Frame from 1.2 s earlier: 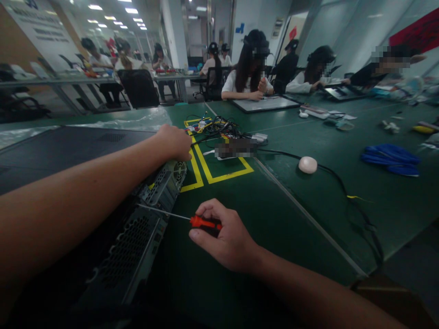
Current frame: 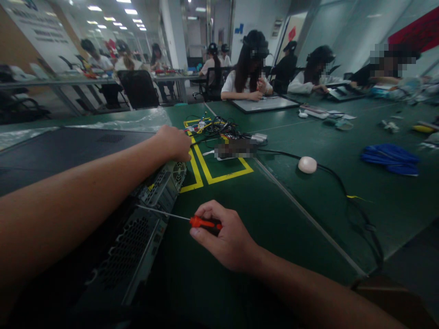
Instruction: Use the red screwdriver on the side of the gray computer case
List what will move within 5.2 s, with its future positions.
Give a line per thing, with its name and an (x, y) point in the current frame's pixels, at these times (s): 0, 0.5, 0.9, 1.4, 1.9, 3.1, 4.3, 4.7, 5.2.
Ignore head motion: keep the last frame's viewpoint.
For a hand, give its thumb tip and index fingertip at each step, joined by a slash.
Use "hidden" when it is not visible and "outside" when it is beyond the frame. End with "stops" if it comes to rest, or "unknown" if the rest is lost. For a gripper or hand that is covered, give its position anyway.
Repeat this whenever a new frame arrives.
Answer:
right hand: (190, 232)/(195, 223) (190, 232)/(194, 223) (191, 223)/(188, 222) (190, 232)/(197, 224) (190, 232)/(196, 224) (193, 222)/(191, 226) (190, 230)/(195, 222) (191, 228)/(195, 222) (191, 222)/(191, 221)

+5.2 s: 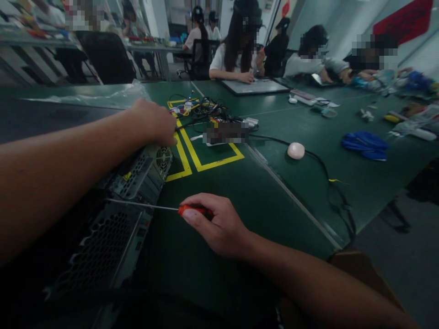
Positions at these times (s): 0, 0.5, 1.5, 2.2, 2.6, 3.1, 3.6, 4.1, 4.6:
right hand: (179, 214)/(179, 212) (181, 220)/(184, 212) (180, 219)/(182, 212) (184, 210)/(180, 220) (180, 222)/(187, 213) (179, 222)/(186, 214) (179, 223)/(186, 213) (179, 219)/(183, 212) (177, 225)/(185, 213)

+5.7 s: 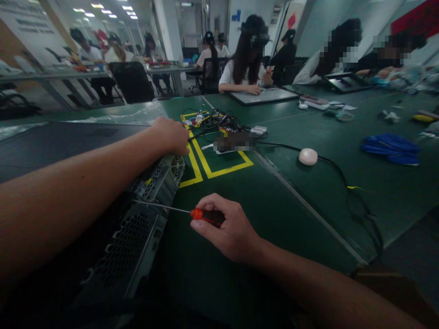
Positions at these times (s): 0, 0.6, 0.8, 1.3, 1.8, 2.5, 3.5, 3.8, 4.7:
right hand: (190, 224)/(197, 218) (190, 222)/(195, 216) (192, 215)/(193, 213) (190, 225)/(198, 217) (190, 224)/(196, 218) (190, 225)/(195, 218) (190, 228)/(198, 218) (190, 225)/(197, 219) (190, 224)/(196, 218)

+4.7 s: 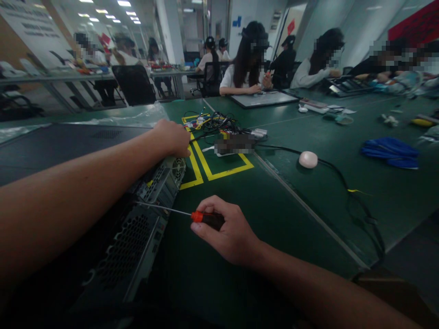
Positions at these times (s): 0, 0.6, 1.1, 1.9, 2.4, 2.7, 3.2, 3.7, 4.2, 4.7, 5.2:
right hand: (191, 226)/(197, 220) (190, 227)/(197, 219) (192, 222)/(195, 218) (190, 227)/(197, 219) (191, 227)/(197, 219) (190, 227)/(197, 220) (190, 226)/(196, 219) (190, 225)/(195, 218) (193, 215)/(192, 222) (192, 226)/(199, 218) (192, 226)/(198, 218)

